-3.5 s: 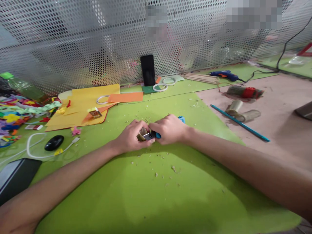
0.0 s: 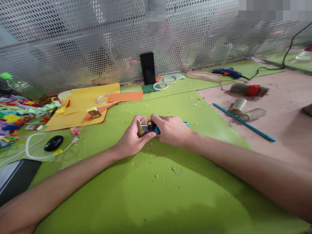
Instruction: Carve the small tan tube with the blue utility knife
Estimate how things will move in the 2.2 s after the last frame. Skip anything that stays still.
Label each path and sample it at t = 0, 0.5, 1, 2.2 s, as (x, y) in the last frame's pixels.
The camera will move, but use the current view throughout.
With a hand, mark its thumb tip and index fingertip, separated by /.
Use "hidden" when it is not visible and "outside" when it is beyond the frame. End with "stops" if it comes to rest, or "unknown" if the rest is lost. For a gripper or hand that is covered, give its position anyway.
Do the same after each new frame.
right hand: (156, 131)/(152, 123) (158, 131)/(162, 129) stops

